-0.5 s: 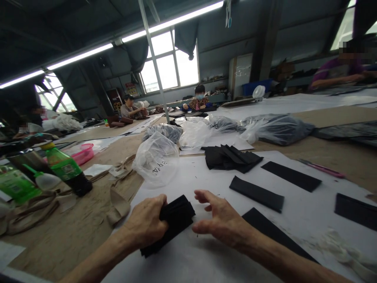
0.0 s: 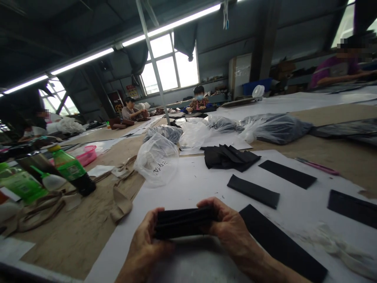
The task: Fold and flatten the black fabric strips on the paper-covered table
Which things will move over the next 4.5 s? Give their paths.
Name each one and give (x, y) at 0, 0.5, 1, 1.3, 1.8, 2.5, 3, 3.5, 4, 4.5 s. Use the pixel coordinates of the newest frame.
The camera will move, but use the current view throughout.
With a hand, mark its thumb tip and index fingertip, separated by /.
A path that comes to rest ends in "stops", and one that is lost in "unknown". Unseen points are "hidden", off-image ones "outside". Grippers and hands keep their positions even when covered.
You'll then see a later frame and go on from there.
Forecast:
stack of black fabric strips: (185, 222) (186, 221) (185, 222) (186, 222) (186, 222) (186, 225) (182, 232) (188, 229) (181, 226) (187, 226)
left hand: (173, 236)/(163, 209) (174, 229)/(161, 207) (171, 231)/(161, 210) (160, 237)/(168, 228) (162, 231)/(169, 225) (162, 237)/(172, 230) (162, 239)/(172, 235) (162, 240)/(172, 236) (163, 232)/(172, 229) (163, 234)/(172, 233)
right hand: (202, 225)/(198, 208) (200, 236)/(199, 196) (207, 224)/(191, 210) (209, 224)/(191, 209) (205, 224)/(192, 214) (200, 237)/(194, 214) (194, 226)/(191, 230) (194, 217)/(186, 219) (191, 228)/(187, 229) (191, 217)/(184, 220)

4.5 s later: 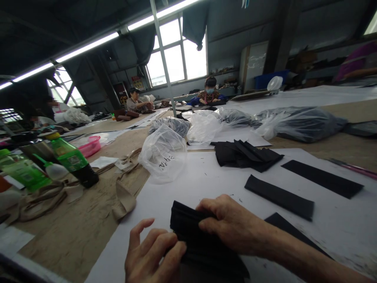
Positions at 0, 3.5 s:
stack of black fabric strips: (201, 237) (186, 188)
left hand: (172, 246)/(184, 247) (188, 185)/(185, 185)
right hand: (207, 228)/(198, 231) (226, 172)/(223, 173)

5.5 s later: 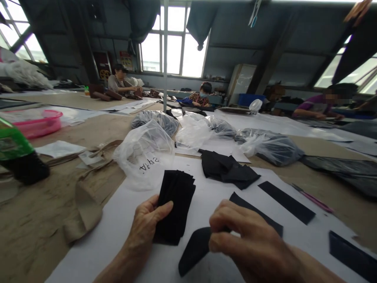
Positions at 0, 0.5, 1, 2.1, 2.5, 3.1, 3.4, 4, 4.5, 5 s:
stack of black fabric strips: (174, 207) (179, 223) (175, 217) (178, 206) (178, 207) (187, 220) (192, 223) (195, 225) (197, 227) (198, 226)
single black fabric strip: (199, 246) (180, 210) (176, 207) hidden hidden hidden hidden hidden hidden hidden
left hand: (174, 201)/(174, 196) (184, 211)/(186, 206) (181, 207)/(181, 203) (182, 204)/(181, 197) (182, 208)/(179, 209) (173, 230)/(185, 207) (177, 229)/(174, 196) (177, 224)/(175, 195) (173, 225)/(182, 202) (175, 223)/(186, 220)
right hand: (230, 232)/(220, 257) (205, 203)/(189, 194) (196, 203)/(184, 183) (190, 193)/(188, 185) (176, 185)/(175, 167) (204, 220)/(194, 200) (216, 224)/(211, 218) (214, 220)/(207, 205) (203, 210)/(200, 218) (204, 214)/(199, 215)

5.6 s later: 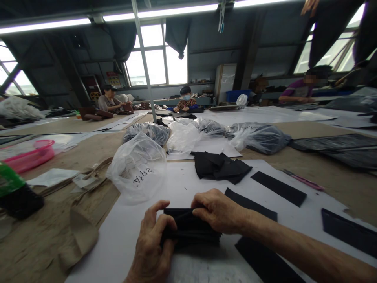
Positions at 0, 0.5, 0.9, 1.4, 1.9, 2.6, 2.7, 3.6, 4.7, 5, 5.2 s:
stack of black fabric strips: (191, 227) (195, 234) (196, 238) (196, 239) (191, 240) (190, 243) (189, 243) (192, 229) (195, 238) stops
left hand: (165, 235)/(173, 230) (164, 240)/(177, 235) (166, 241)/(180, 238) (168, 242)/(179, 244) (166, 238)/(178, 236) (169, 237)/(182, 237) (168, 237)/(181, 236) (167, 235)/(177, 233) (163, 238)/(175, 229) (164, 238)/(176, 231) (165, 238)/(178, 233)
right hand: (197, 212)/(192, 214) (197, 214)/(196, 218) (196, 215)/(196, 219) (198, 212)/(197, 216) (201, 233)/(200, 233) (205, 237)/(198, 239) (201, 238)/(196, 240) (205, 217)/(192, 214) (204, 227)/(195, 224) (206, 232)/(190, 220) (199, 233)/(197, 233)

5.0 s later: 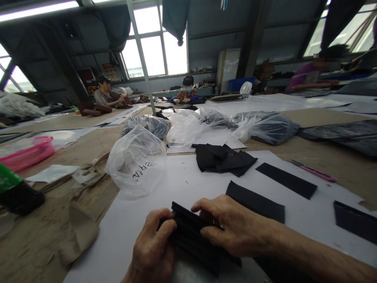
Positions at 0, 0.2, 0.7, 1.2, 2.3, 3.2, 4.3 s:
stack of black fabric strips: (197, 237) (197, 236) (196, 239) (202, 226) (189, 236) (185, 230) (181, 212)
left hand: (164, 234)/(177, 228) (166, 234)/(179, 229) (168, 235)/(181, 231) (170, 236)/(182, 237) (165, 237)/(177, 233) (161, 231)/(171, 226) (172, 222)/(161, 195)
right hand: (208, 229)/(192, 215) (201, 230)/(199, 229) (213, 240)/(199, 231) (211, 205)/(196, 198) (201, 235)/(183, 222) (192, 220)/(172, 210) (196, 234)/(189, 186)

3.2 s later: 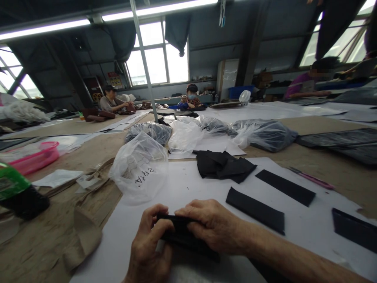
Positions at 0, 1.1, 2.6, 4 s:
stack of black fabric strips: (186, 235) (182, 218) (179, 227) (182, 233)
left hand: (163, 236)/(173, 232) (174, 228)/(163, 201) (170, 236)/(170, 212) (171, 237)/(172, 214)
right hand: (193, 226)/(174, 215) (197, 239)/(190, 192) (182, 215)/(183, 218) (182, 220)/(170, 223)

